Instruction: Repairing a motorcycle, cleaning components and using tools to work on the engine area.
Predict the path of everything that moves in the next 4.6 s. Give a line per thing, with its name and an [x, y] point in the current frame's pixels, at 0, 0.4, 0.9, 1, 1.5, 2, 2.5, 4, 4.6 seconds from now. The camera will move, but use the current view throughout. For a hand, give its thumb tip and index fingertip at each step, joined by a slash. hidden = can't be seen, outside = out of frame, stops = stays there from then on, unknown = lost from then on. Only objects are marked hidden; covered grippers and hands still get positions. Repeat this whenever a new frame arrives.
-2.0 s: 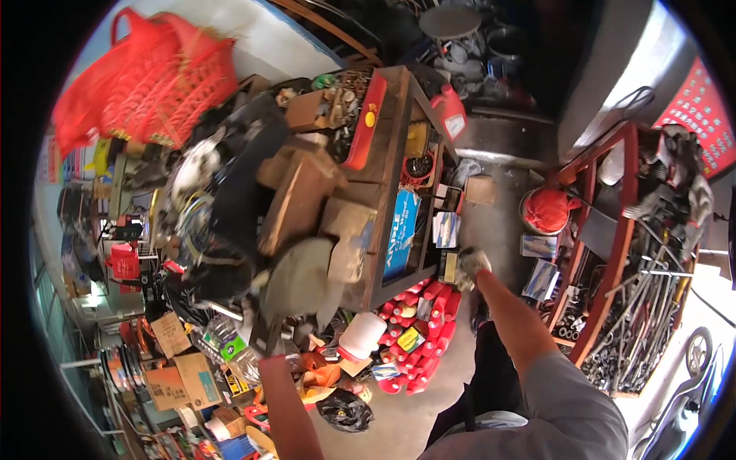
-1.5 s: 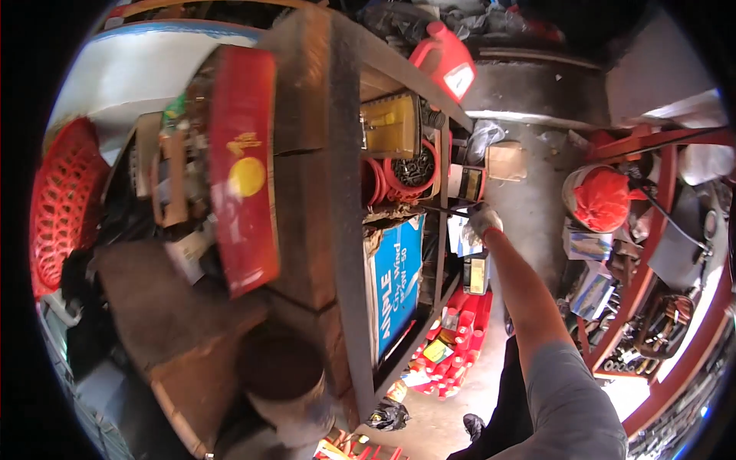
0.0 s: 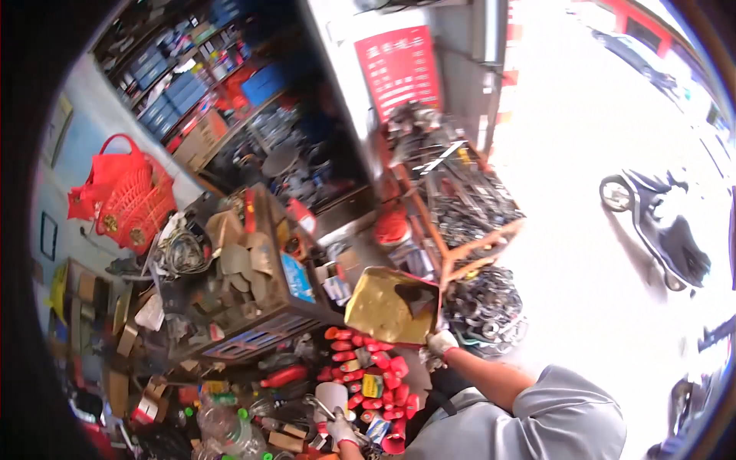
red and gold cut-open tin pan: [393, 306] [500, 357] [616, 382] [623, 391] [615, 444] [639, 438] [688, 372] [713, 241] [683, 214]
long double-ended ring wrench: [351, 429] [420, 415] [488, 390] [531, 374] [641, 341] [683, 345] [683, 322] [699, 253] [698, 263]
L-shaped socket wrench: [325, 411] [454, 411] [571, 380] [587, 373] [642, 342] [684, 345] [684, 322] [699, 251] [697, 262]
bunch of crumpled dirty rags: [430, 358] [517, 406] [589, 424] [596, 429] [598, 455] [649, 417] [679, 387] [713, 262] [689, 221]
left hand: [335, 407]/[340, 415] [421, 418]/[412, 413] [502, 403]/[489, 398] [535, 391]/[517, 389] [639, 351]/[633, 345] [681, 348]/[678, 342] [684, 329]/[679, 325] [702, 258]/[699, 261] [701, 261]/[701, 266]
right hand: [428, 335]/[431, 338] [526, 386]/[523, 387] [604, 415]/[599, 416] [609, 422]/[604, 423] [603, 455]/[602, 452] [640, 431]/[640, 427] [681, 384]/[681, 384] [714, 254]/[714, 255] [687, 213]/[687, 214]

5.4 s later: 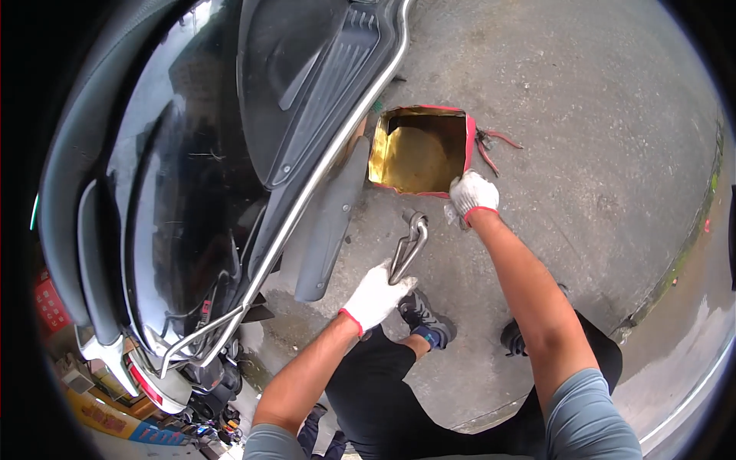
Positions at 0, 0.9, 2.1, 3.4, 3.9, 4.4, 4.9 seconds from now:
red and gold cut-open tin pan: [421, 151] [399, 129] stops
long double-ended ring wrench: [401, 260] [406, 228] [399, 209] [423, 249] [426, 244] [407, 225] [389, 218]
L-shaped socket wrench: [414, 244] [399, 213] [450, 160] [450, 180] [458, 167] [417, 134] [390, 131]
bunch of crumpled dirty rags: [454, 214] [430, 185] [440, 218] stops
left hand: [414, 280]/[403, 280] [417, 219]/[410, 229] [409, 201]/[407, 209] [439, 242]/[433, 252] [444, 242]/[435, 241] [409, 249]/[401, 242] [394, 246]/[378, 229]
right hand: [459, 185]/[467, 188] [427, 162]/[429, 161] [456, 168]/[453, 157] [458, 206]/[454, 203] [460, 195]/[456, 192] [444, 144]/[436, 150] [408, 133]/[400, 138]

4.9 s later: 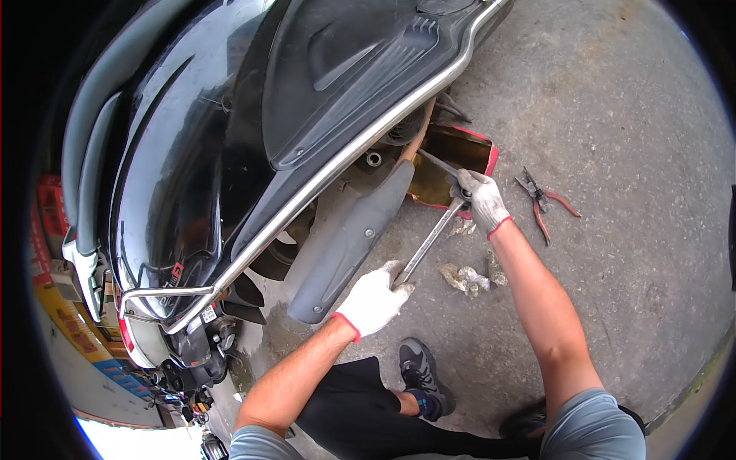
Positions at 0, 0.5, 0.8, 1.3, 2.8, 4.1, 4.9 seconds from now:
long double-ended ring wrench: [416, 258] [414, 243] [421, 245] [416, 234] [418, 209] [440, 214] [436, 230]
left hand: [412, 290]/[402, 268] [404, 272]/[398, 248] [409, 273]/[404, 253] [410, 266]/[408, 247] [419, 262]/[415, 239] [421, 269]/[396, 285] [424, 276]/[410, 286]
right hand: [461, 171]/[451, 177] [462, 170]/[452, 178] [460, 169]/[451, 177] [458, 164]/[452, 173] [469, 171]/[458, 179] [446, 175]/[440, 182] [444, 181]/[441, 187]

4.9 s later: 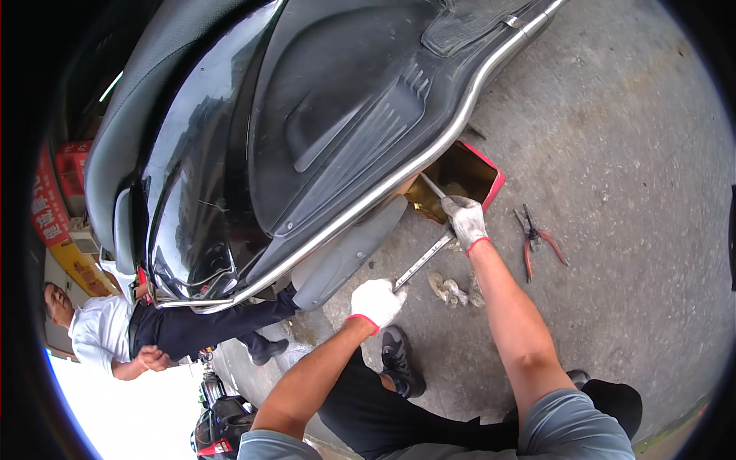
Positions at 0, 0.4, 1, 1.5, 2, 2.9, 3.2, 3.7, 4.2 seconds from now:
long double-ended ring wrench: [412, 270] [411, 269] [428, 268] [437, 305] [447, 311] stops
L-shaped socket wrench: [437, 191] [441, 195] [443, 189] [438, 178] [448, 177] [455, 189] [463, 186] stops
left hand: [407, 289]/[395, 293] [410, 288]/[398, 293] [430, 286]/[424, 288] [434, 314]/[427, 312] [454, 217]/[459, 210] [441, 175]/[453, 170] stops
right hand: [445, 200]/[443, 202] [446, 200]/[445, 203] [447, 199]/[454, 195] [443, 185]/[447, 183] [455, 187]/[461, 172] [461, 201]/[464, 203] [481, 194]/[481, 185] [490, 189]/[483, 192] [475, 205]/[477, 193]

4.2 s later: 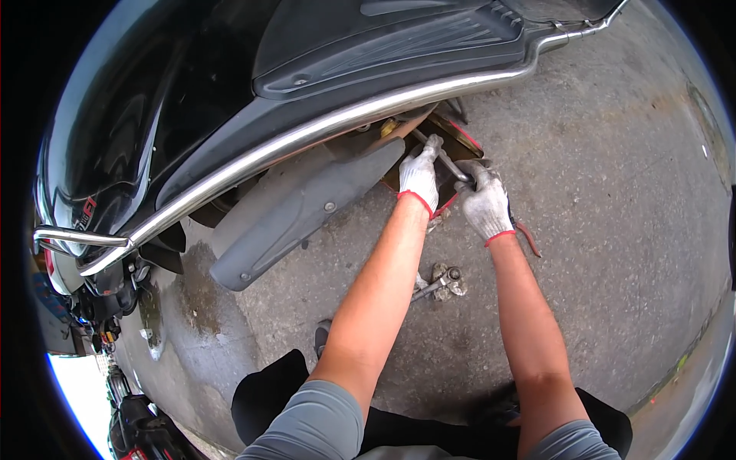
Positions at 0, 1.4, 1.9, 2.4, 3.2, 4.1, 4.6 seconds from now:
red and gold cut-open tin pan: [442, 155] [442, 155] [427, 159] [435, 158] [430, 151] stops
L-shaped socket wrench: [447, 161] [434, 159] [433, 160] [444, 161] [440, 158] [432, 162] [436, 163]
left hand: [431, 137]/[438, 140] [424, 146]/[433, 142] [395, 189]/[383, 207] [399, 185]/[401, 200] [426, 247]/[416, 235] [429, 154]/[435, 157] [428, 155]/[436, 150]
right hand: [463, 179]/[466, 167] [474, 163]/[453, 169] [449, 166]/[437, 185] [455, 166]/[445, 185] [456, 163]/[445, 185] [450, 180]/[455, 175] [470, 169]/[449, 182]

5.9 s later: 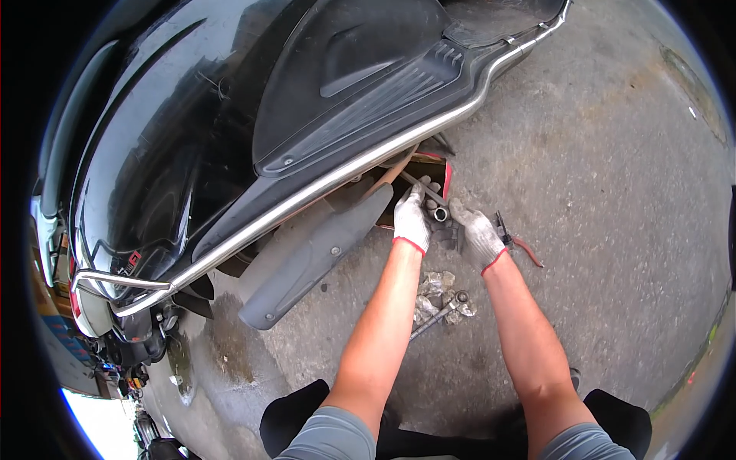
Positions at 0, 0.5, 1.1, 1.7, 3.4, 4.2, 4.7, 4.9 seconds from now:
L-shaped socket wrench: [429, 193] [428, 197] [417, 198] [425, 200] [434, 194] [432, 193] [405, 269] [402, 279]
left hand: [419, 183]/[428, 179] [419, 178]/[429, 184] [426, 217]/[429, 212] [413, 204]/[425, 203] [410, 179]/[407, 171] [398, 169]/[395, 165] [396, 236]/[378, 220] [401, 244]/[388, 228]
right hand: [458, 199]/[440, 209] [449, 209]/[453, 198] [441, 205]/[433, 221] [435, 219]/[443, 215] [453, 203]/[443, 213] [452, 209]/[450, 219] [419, 304]/[416, 303] [408, 319]/[407, 315]

